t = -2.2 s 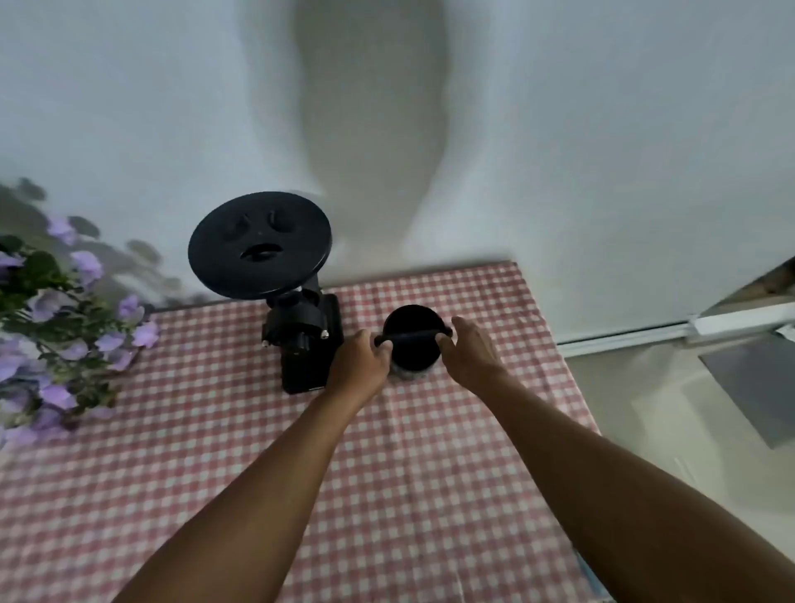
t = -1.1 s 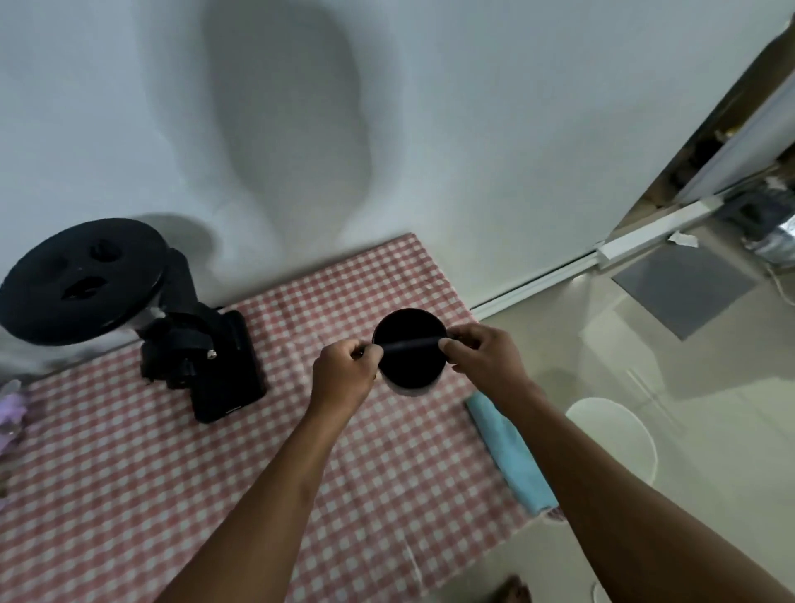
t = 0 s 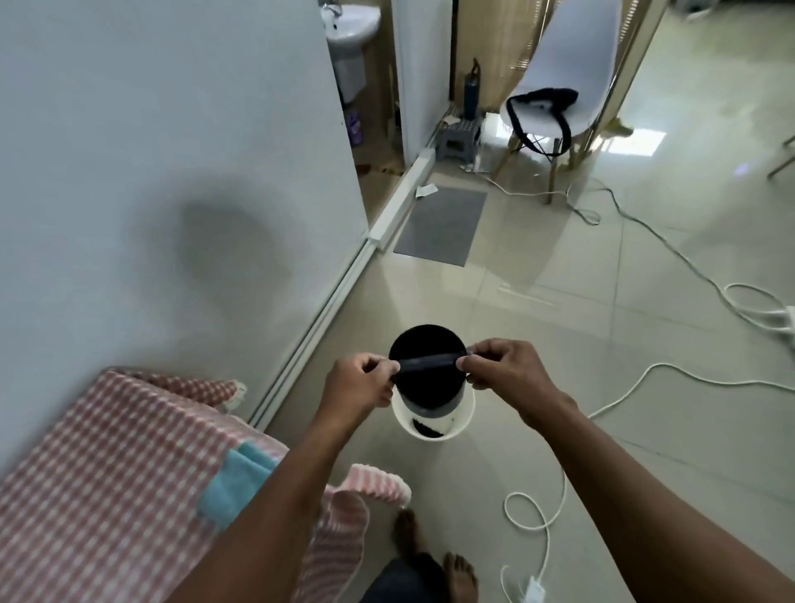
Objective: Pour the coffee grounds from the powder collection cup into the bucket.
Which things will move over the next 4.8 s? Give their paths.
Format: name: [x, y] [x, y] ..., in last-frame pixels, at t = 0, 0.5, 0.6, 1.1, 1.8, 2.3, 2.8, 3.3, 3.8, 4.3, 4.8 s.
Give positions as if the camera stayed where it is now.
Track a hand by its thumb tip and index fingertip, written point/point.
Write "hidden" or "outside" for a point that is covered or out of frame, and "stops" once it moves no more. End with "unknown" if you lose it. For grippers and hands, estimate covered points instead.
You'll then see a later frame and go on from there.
black powder collection cup: [429, 368] [428, 336] [428, 327] [441, 348] [421, 390] [426, 378] [437, 374] [427, 369] stops
left hand: [395, 367]/[396, 380] [404, 319]/[410, 332] [404, 320]/[410, 331] [425, 352]/[429, 358] [421, 391]/[413, 399] [438, 387]/[414, 378] [443, 391]/[420, 366] [435, 386]/[409, 362] stops
right hand: [462, 367]/[464, 366] [456, 313]/[451, 312] [452, 307]/[451, 303] [463, 345]/[462, 347] [471, 399]/[476, 399] [478, 398]/[476, 398] stops

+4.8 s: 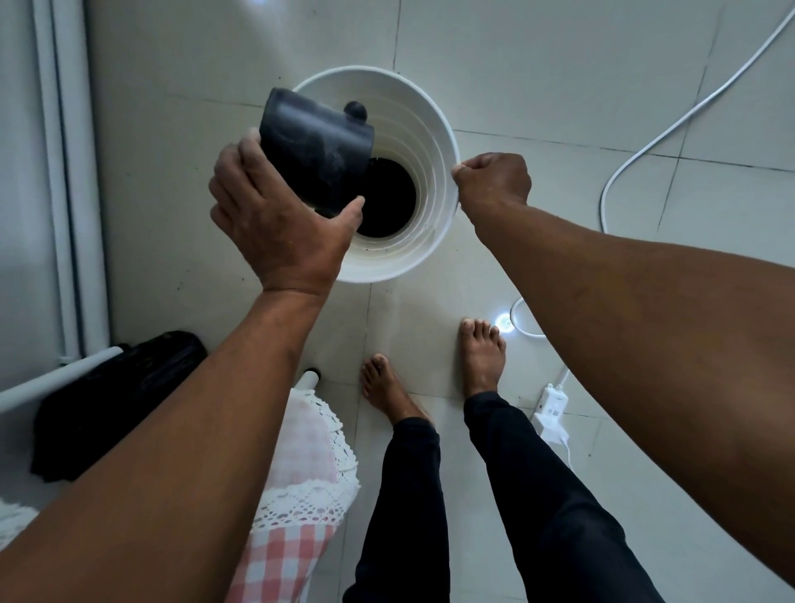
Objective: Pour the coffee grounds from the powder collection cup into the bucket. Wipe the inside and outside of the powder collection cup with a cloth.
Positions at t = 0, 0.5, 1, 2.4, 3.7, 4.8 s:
black powder collection cup: [318, 149] [278, 182] hidden hidden hidden outside
left hand: [358, 191]/[250, 146] [288, 184]/[275, 213] unknown
right hand: [460, 171]/[455, 180] [439, 169]/[429, 168] unknown

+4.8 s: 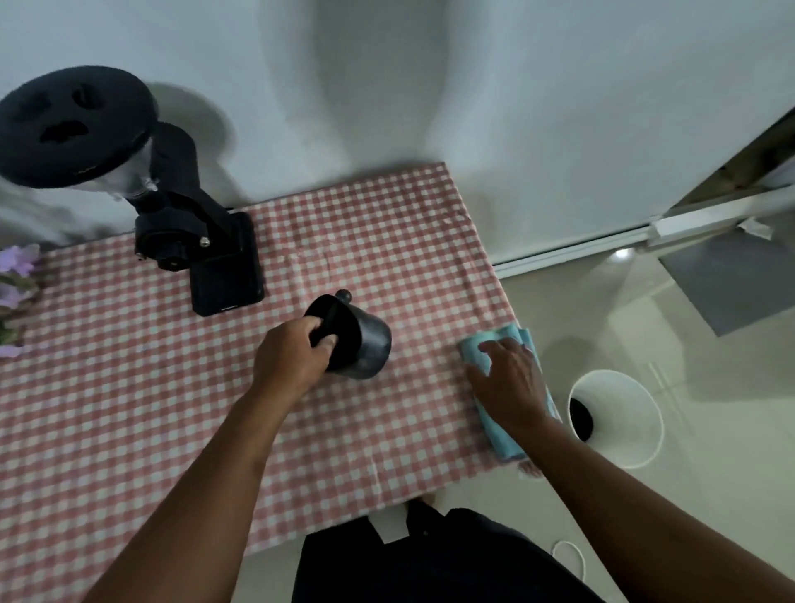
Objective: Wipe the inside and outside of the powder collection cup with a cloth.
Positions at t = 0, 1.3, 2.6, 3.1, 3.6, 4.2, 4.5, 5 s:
black powder collection cup: [352, 338] [339, 361] [356, 348] [318, 327] [341, 363] [376, 384] [346, 383] [347, 382]
light blue cloth: [503, 388] [372, 355] [388, 319] [367, 327] [367, 331] [404, 366] [369, 327] [367, 323]
left hand: [329, 332]/[316, 317] [334, 363]/[330, 361] [335, 351]/[326, 316] [298, 325]/[301, 287] [326, 349]/[337, 339] [349, 391]/[353, 361] [345, 370]/[359, 360] [349, 366]/[367, 363]
right hand: [468, 364]/[482, 354] [371, 340]/[371, 331] [373, 281]/[360, 294] [365, 308]/[358, 281] [371, 355]/[365, 323] [388, 327]/[377, 336] [373, 375]/[364, 343] [362, 362]/[357, 333]

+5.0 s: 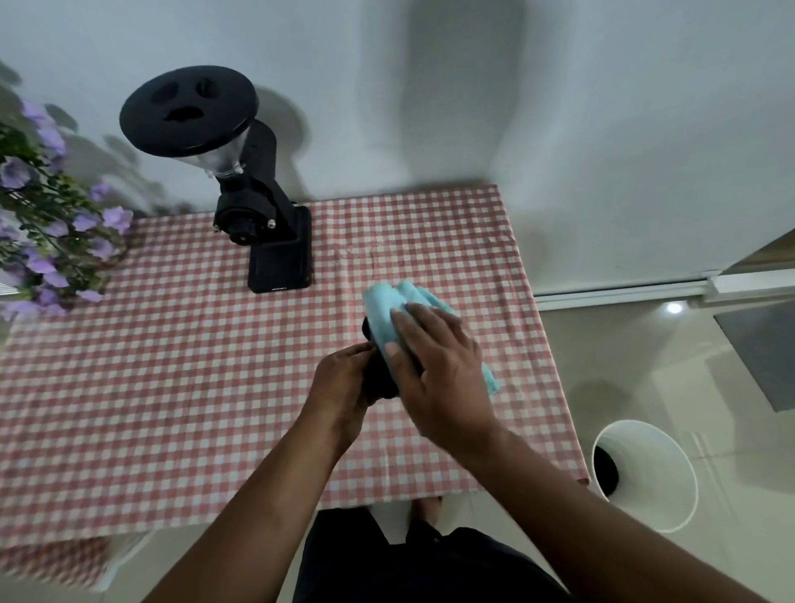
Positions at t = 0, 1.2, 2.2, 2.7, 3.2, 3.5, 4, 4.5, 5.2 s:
black powder collection cup: [378, 367] [355, 380] [392, 357] [383, 342] [395, 336] [396, 328] [413, 326] [413, 342] [414, 341]
light blue cloth: [404, 317] [383, 314] [434, 348] [418, 335] [429, 319] [428, 319] [451, 307] [452, 325] [452, 328]
left hand: [382, 352]/[398, 353] [366, 348]/[376, 351] [375, 350]/[388, 321] [359, 331]/[383, 324] [395, 324]/[386, 300] [388, 317]/[381, 302] [395, 323]/[378, 294] [389, 330]/[393, 308] [391, 335]/[394, 305]
right hand: [396, 345]/[395, 321] [362, 363]/[369, 327] [418, 299]/[405, 317] [420, 306]/[421, 283] [428, 305]/[426, 284] [425, 297]/[420, 279] [437, 248]/[430, 281] [428, 270]/[437, 303] [434, 270]/[446, 306]

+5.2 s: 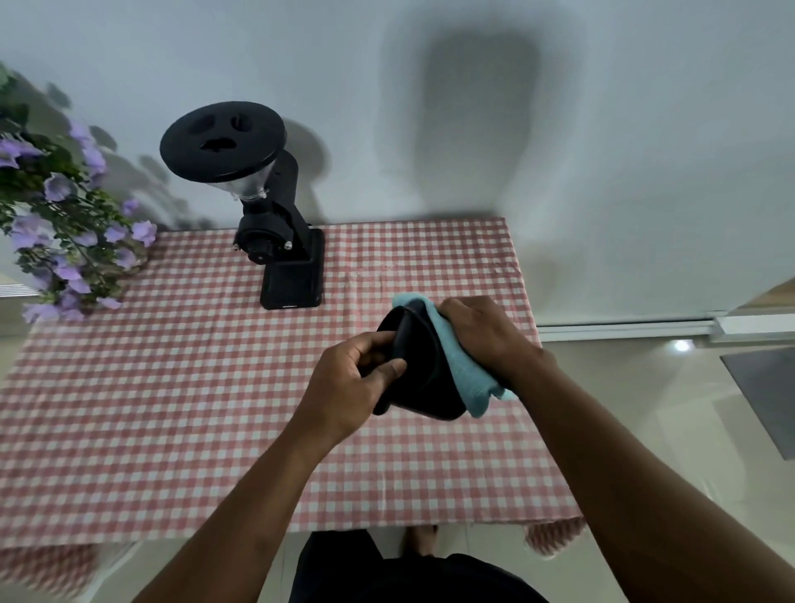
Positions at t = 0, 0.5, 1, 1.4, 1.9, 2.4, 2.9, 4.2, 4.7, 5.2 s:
black powder collection cup: [419, 366] [422, 373] [413, 368] [398, 367] [414, 359] [415, 343] [421, 340] [408, 350] [431, 373] [414, 370]
light blue cloth: [456, 356] [465, 366] [458, 368] [444, 376] [456, 386] [452, 382] [477, 402] [440, 335] [460, 346] [450, 345]
left hand: [396, 359]/[401, 330] [398, 358]/[401, 333] [391, 356]/[395, 335] [380, 357]/[381, 341] [405, 353]/[403, 328] [391, 344]/[409, 351] [404, 341]/[406, 334] [389, 329]/[404, 336] [406, 337]/[418, 340] [389, 338]/[402, 345]
right hand: [441, 298]/[451, 334] [455, 311]/[455, 342] [451, 311]/[454, 345] [446, 332]/[427, 341] [441, 356]/[448, 339] [452, 340]/[452, 339] [479, 367]/[481, 372] [445, 362]/[436, 338] [424, 325]/[414, 305] [430, 318]/[419, 312]

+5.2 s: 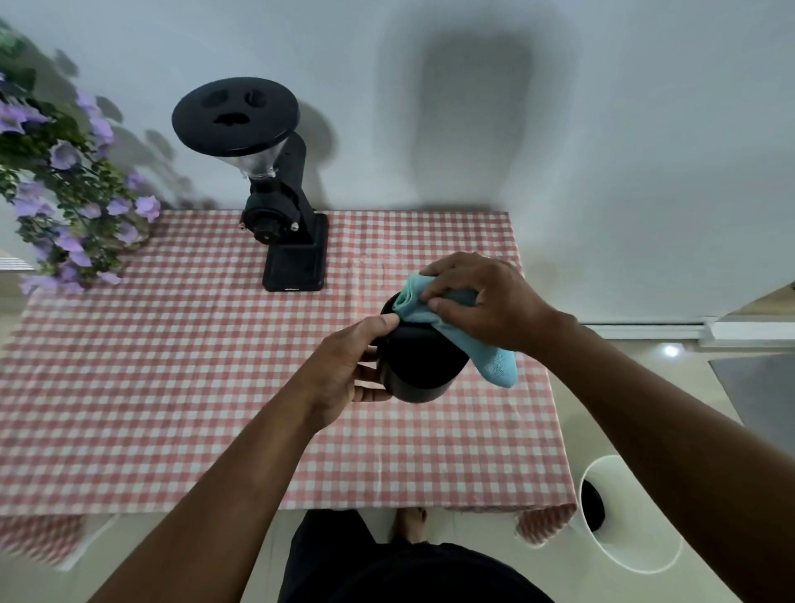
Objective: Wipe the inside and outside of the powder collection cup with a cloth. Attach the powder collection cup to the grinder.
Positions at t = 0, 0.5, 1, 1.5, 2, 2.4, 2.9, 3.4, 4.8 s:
black powder collection cup: [419, 352] [419, 351] [409, 324] [398, 308] [415, 344] [426, 373] [424, 377] [418, 380] [289, 323]
light blue cloth: [455, 328] [452, 325] [465, 326] [411, 345] [427, 386] [436, 429] [441, 441] [517, 431] [482, 388]
left hand: [396, 319]/[407, 328] [409, 335]/[403, 305] [397, 318]/[383, 287] [382, 321]/[378, 302] [396, 331]/[397, 341] [409, 369]/[407, 369] [404, 369]/[402, 374] [398, 369]/[395, 372] [244, 321]/[260, 323]
right hand: [436, 302]/[426, 295] [431, 299]/[431, 278] [456, 287]/[467, 280] [404, 368]/[410, 329] [428, 384]/[419, 369] [436, 417]/[430, 388] [443, 428]/[430, 405] [507, 455]/[529, 396] [334, 308]/[326, 309]

